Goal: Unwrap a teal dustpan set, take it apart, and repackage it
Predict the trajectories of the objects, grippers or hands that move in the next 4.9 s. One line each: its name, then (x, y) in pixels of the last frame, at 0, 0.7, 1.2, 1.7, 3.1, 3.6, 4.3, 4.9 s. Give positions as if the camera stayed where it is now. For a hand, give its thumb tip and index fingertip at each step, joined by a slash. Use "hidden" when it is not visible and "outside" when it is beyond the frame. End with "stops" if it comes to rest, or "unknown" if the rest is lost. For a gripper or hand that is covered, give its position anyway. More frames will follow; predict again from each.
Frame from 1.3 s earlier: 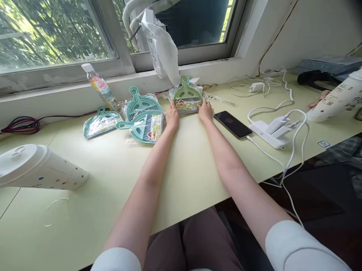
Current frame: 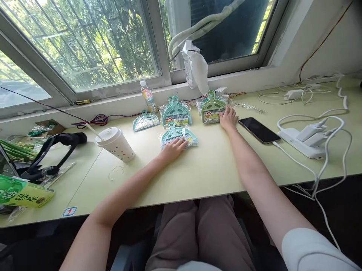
packaged teal dustpan set: (178, 137) (179, 124) (176, 117) (179, 114) (175, 109) stops
teal dustpan: (146, 121) (146, 121) (146, 121) (146, 121) (141, 122) (144, 123) (174, 131) (179, 115)
small teal hand brush: (146, 120) (146, 120) (146, 120) (146, 120) (141, 122) (144, 122) (176, 129) (180, 115)
clear plastic wrapper: (147, 123) (147, 123) (147, 123) (147, 123) (141, 124) (146, 123) (177, 129) (180, 117)
left hand: (183, 148)/(187, 142) (180, 134)/(175, 118) (173, 132)/(167, 118) (182, 126)/(184, 113) (155, 120)/(156, 113) (149, 128)/(153, 129) (189, 136)/(191, 137) (170, 124)/(162, 117)
right hand: (219, 112)/(226, 106) (220, 112)/(225, 106) (219, 112)/(225, 106) (219, 112)/(225, 106) (204, 125)/(197, 119) (202, 126)/(197, 124) (197, 116)/(188, 120) (197, 120)/(197, 110)

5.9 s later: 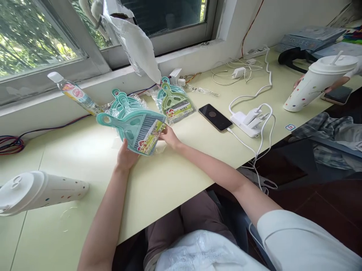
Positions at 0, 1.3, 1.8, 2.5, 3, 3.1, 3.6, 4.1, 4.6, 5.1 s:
teal dustpan: (139, 129) (161, 122) (157, 126) (139, 151) (153, 158) (149, 159) (148, 157) (163, 155) (150, 151) (157, 156)
small teal hand brush: (141, 130) (160, 121) (157, 126) (142, 149) (155, 159) (151, 160) (149, 158) (161, 156) (169, 142) (197, 143)
clear plastic wrapper: (127, 131) (81, 154) (76, 144) (84, 144) stops
yellow printed label card: (151, 137) (172, 121) (169, 124) (169, 121) (226, 105) stops
left hand: (125, 135)/(138, 132) (93, 151)/(90, 143) (99, 150)/(91, 145) (124, 146)/(127, 143) unknown
right hand: (148, 132)/(155, 126) (167, 125)/(172, 121) (164, 128)/(168, 123) (170, 121)/(167, 123) (163, 140)/(161, 139) (150, 149)/(150, 145) (138, 151)/(143, 147) (151, 149)/(155, 146) (156, 134)/(158, 133) (189, 139)/(190, 134)

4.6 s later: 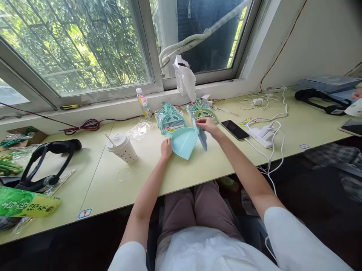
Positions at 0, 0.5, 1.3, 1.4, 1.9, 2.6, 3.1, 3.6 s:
teal dustpan: (183, 142) (186, 147) (196, 154) (196, 154) (199, 152) (196, 147) (194, 143) (190, 139)
small teal hand brush: (201, 134) (219, 145) (197, 152) (196, 151) (199, 151) (195, 146) (194, 143) (190, 140)
left hand: (171, 137)/(175, 143) (172, 141)/(172, 143) (178, 154)/(179, 146) (178, 151)/(183, 145) (184, 153)/(185, 151) (183, 150)/(186, 148) (191, 137)/(189, 133) (183, 137)/(182, 134)
right hand: (194, 126)/(194, 127) (212, 140)/(214, 138) (191, 147)/(192, 144) (188, 148)/(189, 145) (192, 150)/(190, 148) (192, 147)/(190, 147) (189, 136)/(192, 132) (243, 117)/(241, 116)

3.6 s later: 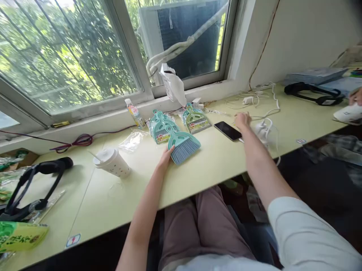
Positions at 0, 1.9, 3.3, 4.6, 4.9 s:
teal dustpan: (183, 146) (174, 156) (166, 145) (171, 141) (171, 142)
small teal hand brush: (183, 147) (175, 152) (167, 143) (172, 140) (172, 140)
yellow printed label card: (239, 117) (171, 162) (172, 148) (178, 143) (177, 144)
left hand: (175, 145)/(175, 142) (170, 151)/(172, 146) (166, 151)/(161, 146) (170, 151)/(165, 142) (170, 151)/(166, 143)
right hand: (234, 118)/(233, 117) (183, 162)/(177, 162) (177, 148)/(172, 142) (179, 146)/(180, 143) (179, 147)/(180, 144)

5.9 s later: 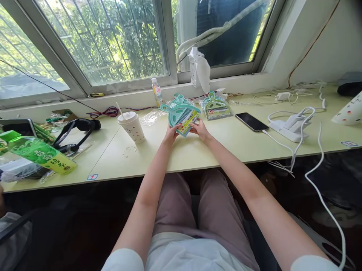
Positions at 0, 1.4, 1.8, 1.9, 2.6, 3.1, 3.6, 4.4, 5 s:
teal dustpan: (183, 117) (188, 118) (190, 115) (190, 116) (202, 112) (218, 114) (221, 114) (188, 124) (189, 124)
small teal hand brush: (184, 116) (188, 117) (190, 113) (191, 114) (202, 111) (219, 113) (221, 112) (188, 122) (190, 121)
clear plastic wrapper: (153, 117) (153, 117) (152, 118) (151, 118) (159, 103) (183, 116) (184, 122) (160, 120) (174, 110)
yellow printed label card: (188, 122) (194, 120) (195, 118) (195, 119) (205, 117) (218, 120) (222, 119) (194, 123) (194, 123)
left hand: (181, 125)/(176, 120) (169, 120)/(172, 122) (158, 127)/(156, 121) (157, 126)/(159, 123) (156, 107)/(154, 100) (177, 117)/(181, 115) (190, 131)/(184, 120) (169, 122)/(169, 122) (178, 123)/(178, 113)
right hand: (189, 124)/(193, 119) (193, 125)/(195, 121) (194, 123)/(197, 120) (194, 123)/(197, 120) (204, 116)/(207, 117) (218, 121)/(221, 120) (220, 121)/(223, 120) (195, 128)/(197, 124) (194, 128)/(196, 124)

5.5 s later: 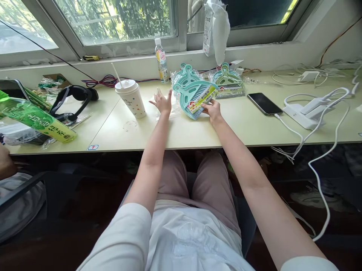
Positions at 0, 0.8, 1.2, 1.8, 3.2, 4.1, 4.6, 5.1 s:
teal dustpan: (195, 97) (192, 100) (194, 94) (194, 91) (199, 92) (203, 86) stops
small teal hand brush: (196, 94) (193, 97) (195, 91) (196, 87) (201, 88) (204, 84) stops
clear plastic wrapper: (171, 88) (171, 82) (171, 78) (190, 74) (195, 80) (199, 79) stops
yellow printed label card: (203, 99) (199, 99) (202, 95) (203, 94) (206, 95) stops
left hand: (169, 91)/(161, 89) (174, 96)/(180, 90) (174, 91)/(175, 81) (173, 85)/(157, 82) (187, 92)/(187, 89) (197, 93)/(197, 88) (201, 98)/(192, 88) unknown
right hand: (199, 103)/(203, 100) (199, 103)/(203, 98) (199, 99)/(204, 97) (199, 99)/(203, 96) (203, 100)/(208, 96) (205, 96)/(212, 94) stops

